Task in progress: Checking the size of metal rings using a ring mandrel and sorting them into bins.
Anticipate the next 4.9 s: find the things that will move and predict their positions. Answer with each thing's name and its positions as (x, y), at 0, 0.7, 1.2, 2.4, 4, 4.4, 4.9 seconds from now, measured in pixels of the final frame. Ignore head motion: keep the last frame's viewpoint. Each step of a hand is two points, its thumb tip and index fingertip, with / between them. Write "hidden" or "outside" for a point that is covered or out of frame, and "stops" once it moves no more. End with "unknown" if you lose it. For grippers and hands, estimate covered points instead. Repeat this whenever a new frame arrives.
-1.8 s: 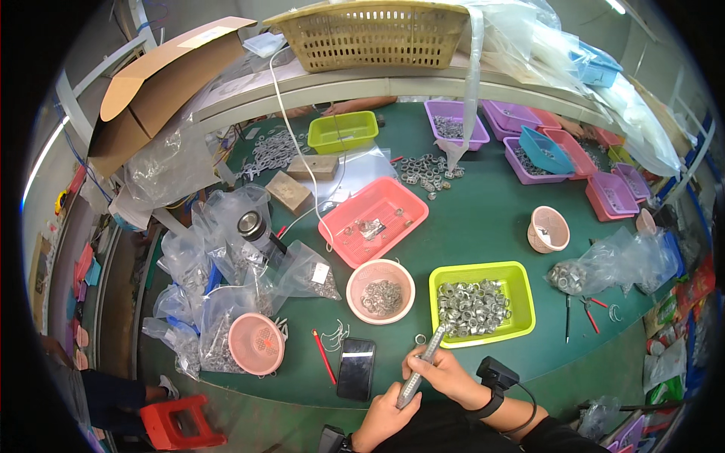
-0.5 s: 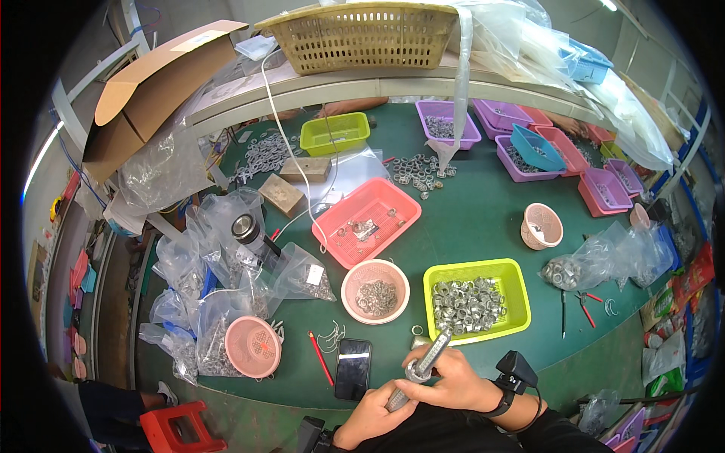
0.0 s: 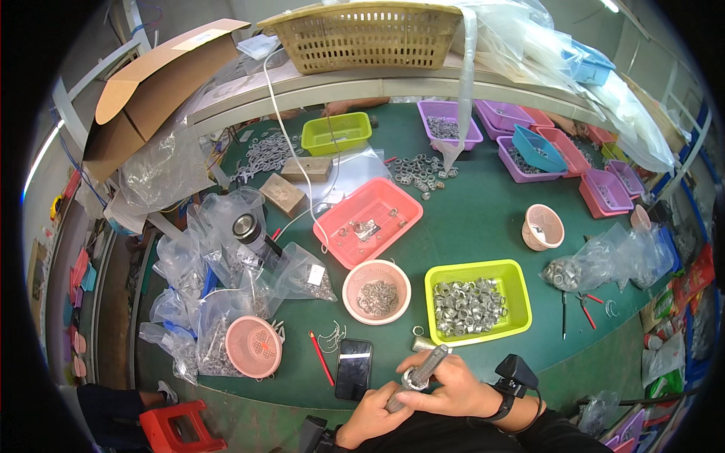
tapered steel ring mandrel: (417, 378) (410, 375) (419, 383) (397, 361) (404, 366) (400, 346) (383, 393)
silver metal ring: (415, 379) (409, 377) (420, 379) (408, 374) (402, 365) (408, 331) (384, 373)
left hand: (416, 403)/(405, 392) (417, 407)/(412, 394) (396, 407)/(383, 402) (409, 381)/(397, 375) (403, 393)/(398, 385) (398, 378)/(391, 374) (389, 412)/(386, 415)
right hand: (399, 395)/(407, 370) (390, 391)/(397, 373) (409, 394)/(409, 379) (415, 358)/(387, 355) (405, 375)/(396, 356) (397, 338)/(402, 335) (436, 379)/(441, 354)

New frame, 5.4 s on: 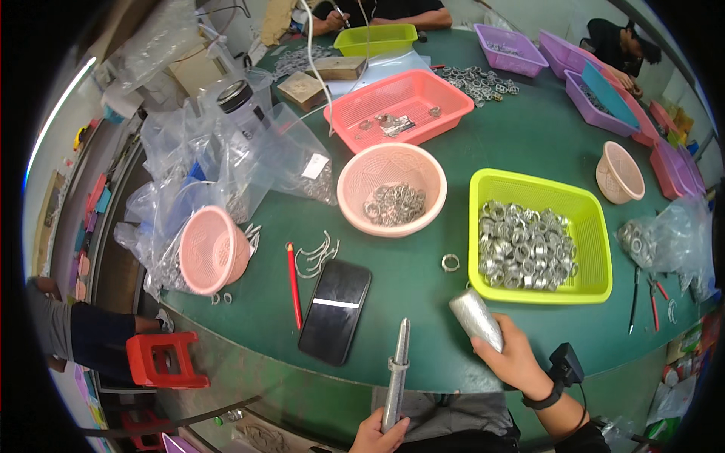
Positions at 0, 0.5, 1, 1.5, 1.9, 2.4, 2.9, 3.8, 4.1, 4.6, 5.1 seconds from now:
tapered steel ring mandrel: (395, 385) (400, 405) (412, 398) (425, 392) (431, 398) (436, 395) (413, 354) (419, 378) (419, 378) (411, 351) (463, 392)
silver metal ring: (398, 365) (400, 359) (413, 351) (435, 303) (447, 313) (509, 323) (490, 345) (475, 387) (473, 404) (484, 372) (514, 354)
short metal cylinder: (477, 320) (474, 451) (490, 351) (498, 346) (500, 332) (512, 331) (525, 329) stops
left hand: (407, 418)/(403, 419) (417, 417)/(411, 418) (428, 423)/(421, 427) (434, 412)/(428, 414) (437, 417)/(432, 417) (428, 422)/(419, 419) (408, 361)/(394, 360) (472, 398)/(474, 385) (467, 412)/(473, 401) (412, 359)/(398, 343) (434, 421)/(431, 404)
right hand: (471, 346)/(484, 322) (452, 435)/(474, 402) (477, 381)/(501, 347) (492, 367)/(511, 340) (497, 346)/(516, 317) (527, 313)/(498, 312) (505, 337)/(482, 338) (481, 401)/(472, 375) (474, 419)/(481, 393) (495, 377)/(485, 355) (531, 357)/(518, 331)

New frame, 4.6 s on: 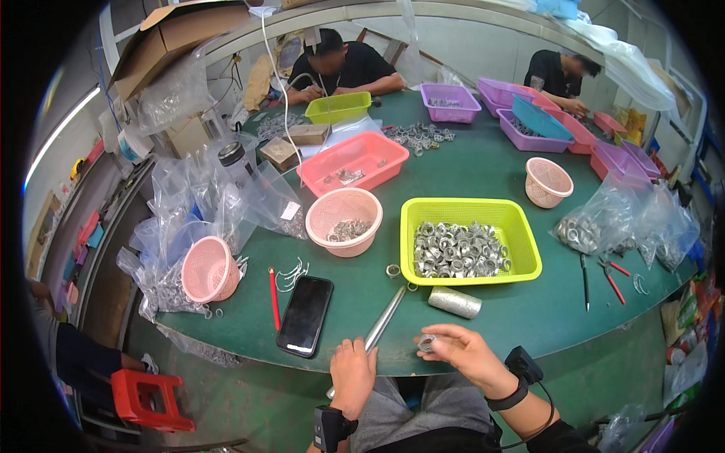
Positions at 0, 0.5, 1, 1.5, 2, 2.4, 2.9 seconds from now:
tapered steel ring mandrel: (369, 343) (412, 363) (419, 368) (435, 382) (424, 366) (388, 363) (372, 357)
silver metal ring: (427, 343) (445, 319) (428, 359) (440, 378) (430, 353) (391, 344) (372, 336)
short metal cylinder: (454, 302) (454, 302) (454, 302) (454, 302) (454, 302) (450, 298) (439, 328)
left hand: (373, 354)/(359, 341) (395, 398)/(390, 384) (410, 401)/(404, 388) (437, 410)/(426, 401) (423, 404)/(410, 397) (403, 399)/(391, 397) (388, 375)/(381, 375)
right hand: (436, 344)/(426, 330) (459, 318)/(444, 301) (426, 366)/(418, 346) (419, 389)/(428, 388) (425, 355)/(416, 352) (452, 313)/(463, 293) (434, 342)/(449, 315)

